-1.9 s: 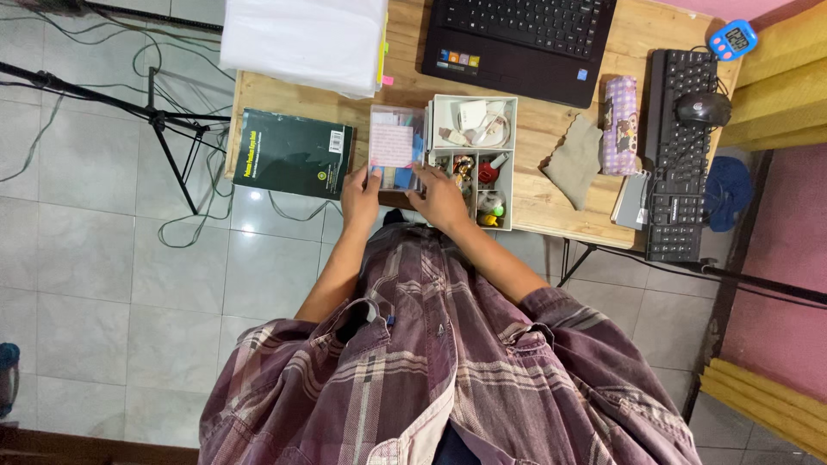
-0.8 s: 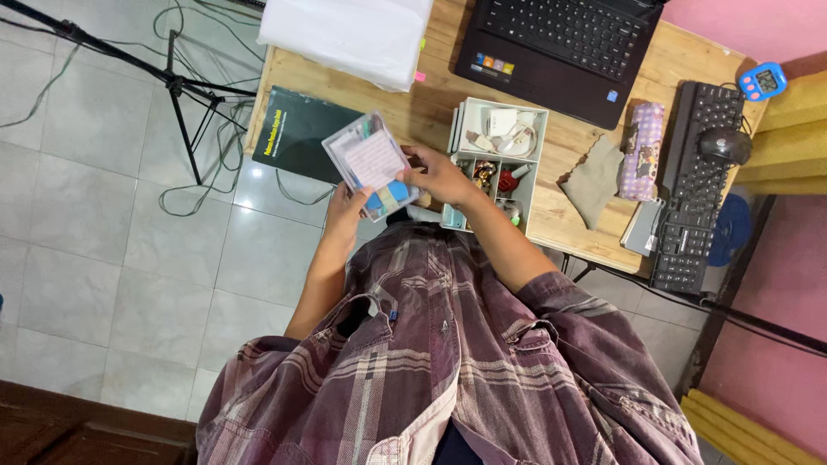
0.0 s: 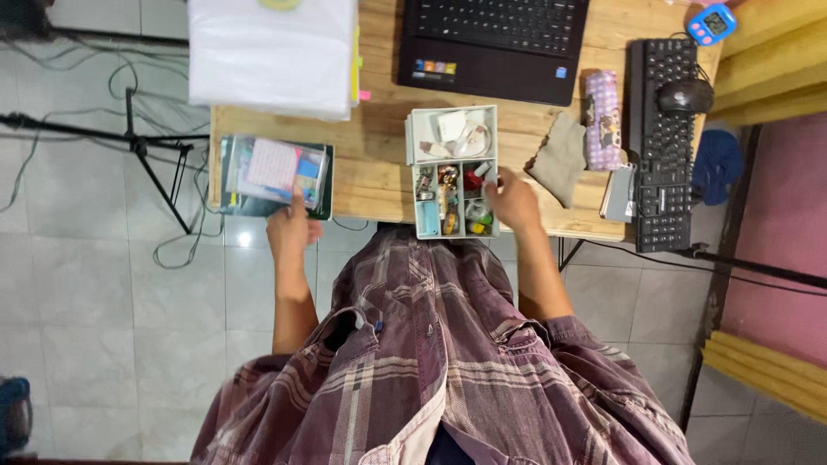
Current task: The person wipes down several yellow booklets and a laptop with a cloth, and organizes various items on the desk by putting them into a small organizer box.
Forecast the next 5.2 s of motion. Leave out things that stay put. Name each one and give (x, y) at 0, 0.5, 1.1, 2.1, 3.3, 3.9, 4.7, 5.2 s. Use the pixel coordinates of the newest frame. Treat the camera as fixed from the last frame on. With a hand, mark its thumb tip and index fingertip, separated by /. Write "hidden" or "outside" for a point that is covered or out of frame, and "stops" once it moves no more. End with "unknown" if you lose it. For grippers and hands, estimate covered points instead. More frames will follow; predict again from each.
clear plastic box of sticky notes: (277, 172) (249, 167) stops
white compartment organizer box: (454, 172) (421, 160) (381, 150) (370, 147) stops
purple checkered pencil case: (601, 120) (601, 120) (563, 108) (474, 158) (377, 191) (407, 176) (426, 191) (437, 202)
left hand: (297, 188)/(307, 217) (359, 202)/(349, 224) (434, 197)/(417, 205) (447, 168)/(441, 149) (353, 168)/(344, 158) (392, 173)/(403, 154) (396, 169)/(423, 165) (396, 160)/(420, 129)
right hand: (487, 181)/(496, 170) (456, 156)/(454, 149) (551, 144)/(576, 135) (487, 191)/(489, 186) (438, 217)/(434, 185) (458, 165)/(461, 151) (438, 138)/(445, 131) (448, 161)/(451, 153)

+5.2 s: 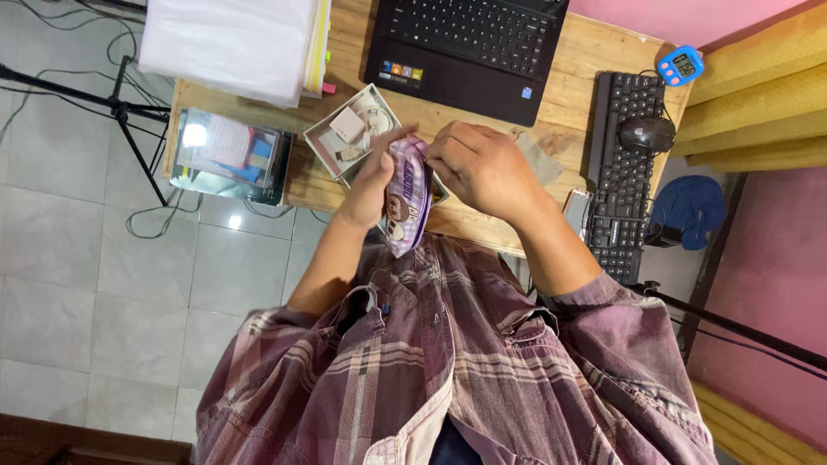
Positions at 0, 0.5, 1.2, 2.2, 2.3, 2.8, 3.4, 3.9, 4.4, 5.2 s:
white compartment organizer box: (358, 139) (358, 139) (358, 139) (358, 139) (358, 139) (369, 152) (377, 165) (425, 128) outside outside
purple checkered pencil case: (407, 195) (402, 200) (417, 168) (536, 189) (542, 191) (543, 194) (497, 203) stops
left hand: (384, 156)/(413, 130) (378, 120)/(404, 118) (353, 104)/(372, 100) (456, 175)/(447, 156) (463, 179)/(459, 169) (372, 185)/(360, 178) (362, 192)/(353, 183) (370, 187)/(367, 160) (269, 156)/(281, 136) (350, 165)/(354, 158)
right hand: (434, 164)/(437, 156) (433, 188)/(430, 178) (427, 227)/(445, 208) (581, 178)/(585, 177) (595, 169)/(600, 172) (473, 180)/(478, 175) (426, 177)/(431, 173) (493, 161)/(491, 167) outside (461, 143)/(468, 131)

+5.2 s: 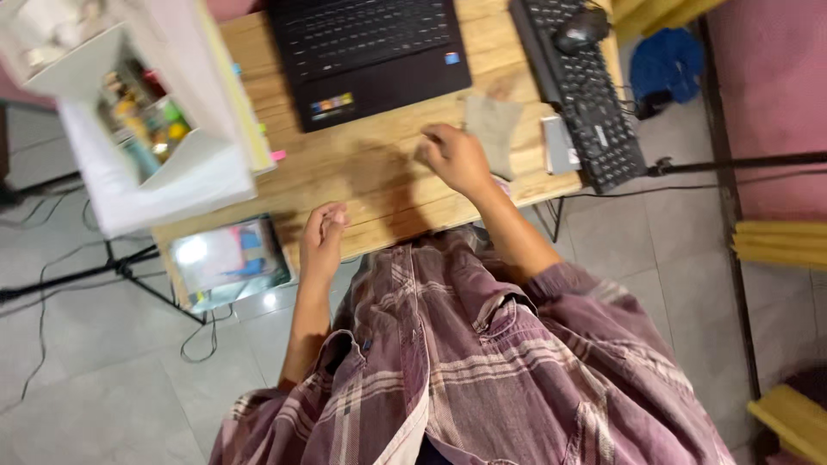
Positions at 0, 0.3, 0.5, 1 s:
purple checkered pencil case: (485, 187) (485, 187) (497, 191) (527, 189)
flat silver-gray card case: (560, 143) (560, 143) (551, 159) (554, 150)
left hand: (340, 214)/(341, 205) (425, 208)/(419, 173) (444, 204)/(458, 186) (454, 193)/(455, 192)
right hand: (427, 142)/(427, 128) (521, 182)/(533, 167) (540, 182)/(552, 168) (545, 185)/(530, 149)

